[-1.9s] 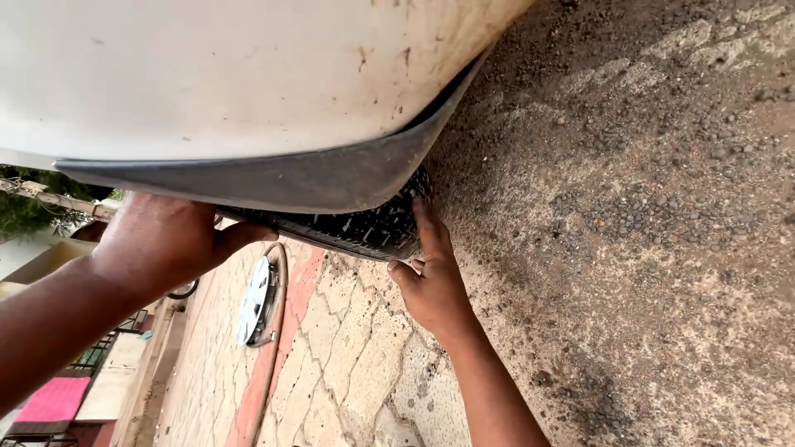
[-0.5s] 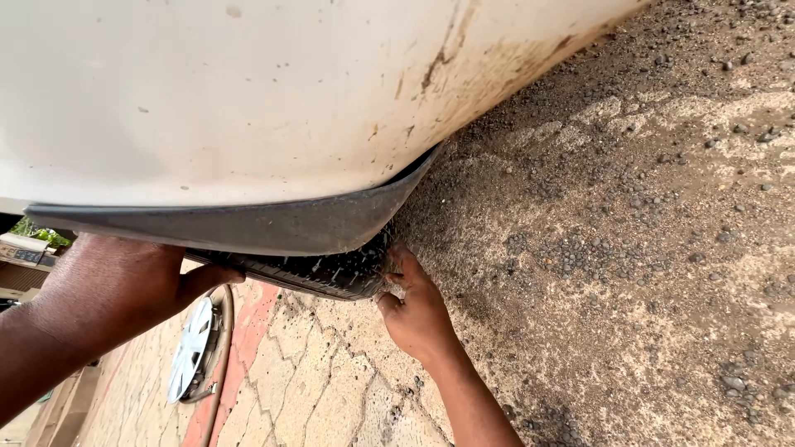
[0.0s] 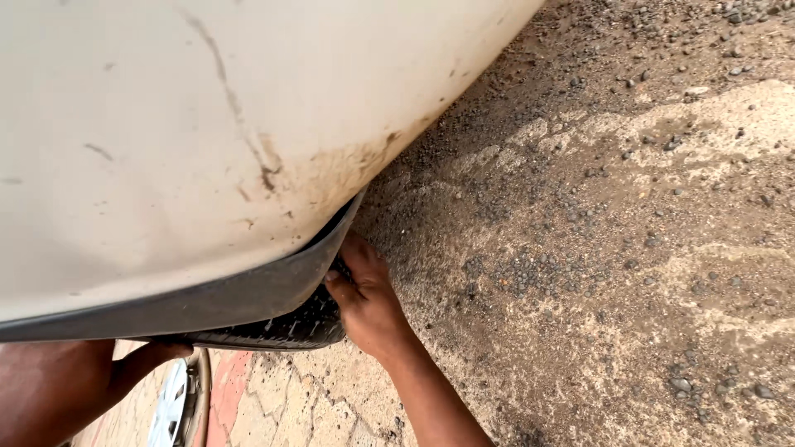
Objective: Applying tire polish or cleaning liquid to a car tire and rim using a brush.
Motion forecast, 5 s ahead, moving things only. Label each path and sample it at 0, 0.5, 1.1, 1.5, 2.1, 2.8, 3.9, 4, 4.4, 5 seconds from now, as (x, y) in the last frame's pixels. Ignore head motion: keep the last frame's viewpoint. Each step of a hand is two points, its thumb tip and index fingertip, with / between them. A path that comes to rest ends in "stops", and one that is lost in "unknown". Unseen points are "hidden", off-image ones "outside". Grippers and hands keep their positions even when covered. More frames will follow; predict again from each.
right hand: (330, 277)/(333, 227) (305, 355)/(300, 304) (452, 334)/(437, 291) (459, 343)/(453, 304) (449, 353)/(450, 300) (452, 356)/(455, 298) (464, 354)/(456, 311) (460, 359)/(454, 309) (452, 368)/(453, 306) (456, 363)/(454, 303)

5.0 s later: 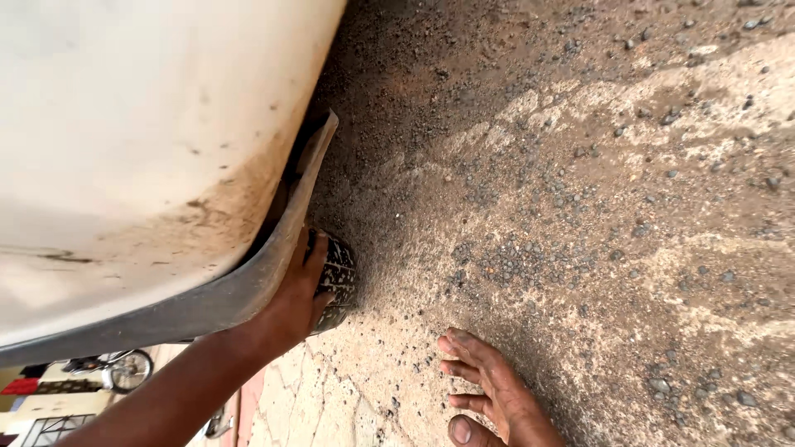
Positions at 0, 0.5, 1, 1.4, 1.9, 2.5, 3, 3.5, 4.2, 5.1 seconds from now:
red-handled paintbrush: hidden hidden hidden hidden outside outside outside outside outside (282, 359)
left hand: (335, 295)/(324, 231) (313, 308)/(313, 260) (366, 437)/(357, 376) outside/(337, 375) outside/(366, 373) outside/(212, 434) unknown
right hand: (452, 397)/(458, 327) (450, 408)/(451, 344) (428, 392)/(459, 334) (327, 382)/(322, 284) (362, 444)/(342, 314) (358, 344)/(357, 273) (365, 219)/(398, 207) (356, 251)/(393, 232) outside/(298, 438) (401, 329)/(407, 319)

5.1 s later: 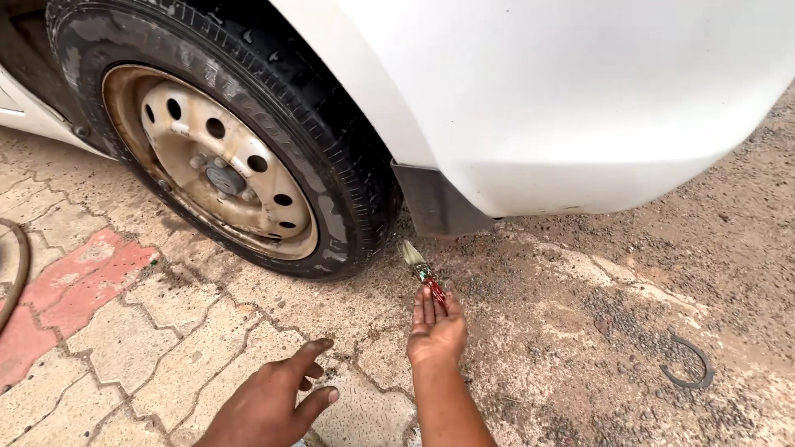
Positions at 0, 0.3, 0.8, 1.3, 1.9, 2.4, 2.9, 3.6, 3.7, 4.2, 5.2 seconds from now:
red-handled paintbrush: (425, 274) (431, 262) (449, 273) (319, 395) (272, 444) stops
left hand: (335, 399)/(329, 346) (373, 436)/(374, 373) outside/(329, 387) (220, 432)/(222, 385) (183, 433)/(186, 381) (153, 425)/(150, 384) (131, 429)/(125, 392) outside/(12, 340) outside (147, 427)/(140, 387) (148, 410)/(142, 368)
right hand: (445, 295)/(442, 293) (445, 282)/(443, 278) (468, 283)/(461, 280) (313, 351)/(323, 357) (345, 310)/(358, 281) (419, 276)/(430, 248) (473, 292)/(480, 264) (494, 198)/(458, 226) (484, 203)/(453, 224) (485, 290)/(495, 262) (476, 288)/(485, 260)

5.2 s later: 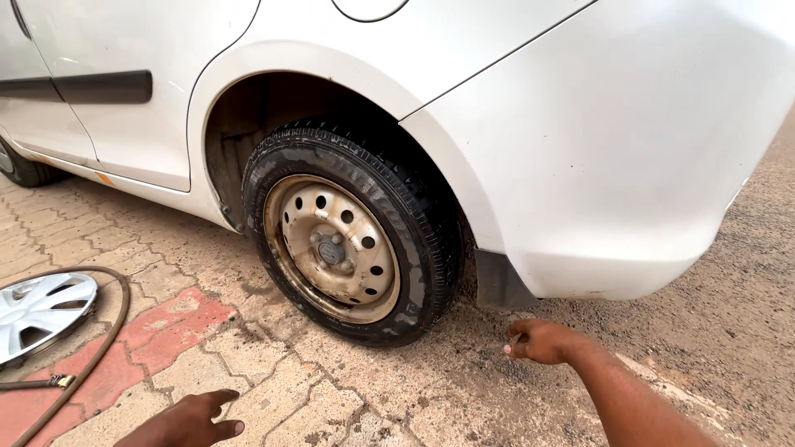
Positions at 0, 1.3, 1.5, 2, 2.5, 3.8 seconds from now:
left hand: (239, 425)/(233, 394) (387, 371)/(383, 320) (405, 335)/(380, 306) (401, 344)/(377, 298) (399, 317)/(375, 266) (334, 371)/(356, 344)
right hand: (503, 350)/(510, 332) (452, 331)/(471, 288) (459, 333)/(472, 301) (450, 358)/(461, 320) (430, 351)/(452, 319) (424, 338)/(443, 306)

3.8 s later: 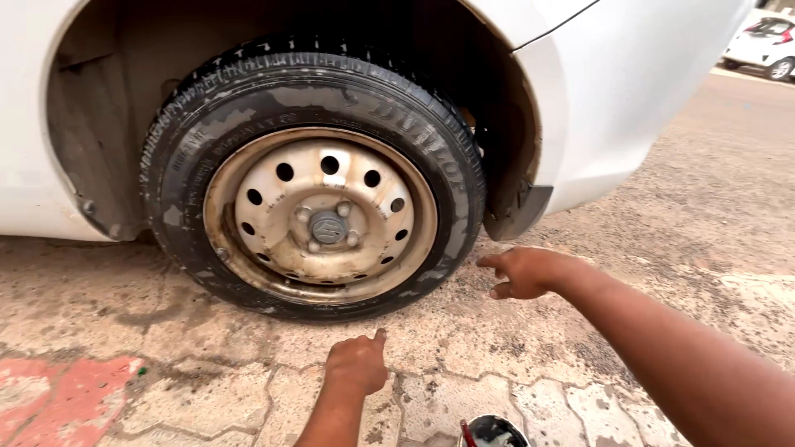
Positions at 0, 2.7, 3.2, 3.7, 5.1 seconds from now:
right hand: (491, 297)/(478, 261) (510, 281)/(492, 272) (502, 259)/(487, 258) (523, 286)/(505, 281) (524, 279)/(500, 275)

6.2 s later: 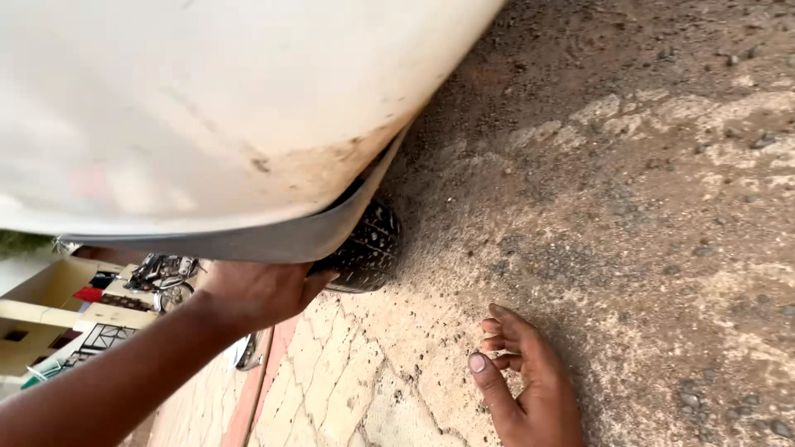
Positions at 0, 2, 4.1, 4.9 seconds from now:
left hand: (331, 282)/(313, 234) (241, 386)/(259, 334) (348, 308)/(354, 262) (372, 290)/(350, 236)
right hand: (475, 355)/(492, 310) (408, 403)/(425, 404) (323, 435)/(356, 422) (196, 431)/(259, 357)

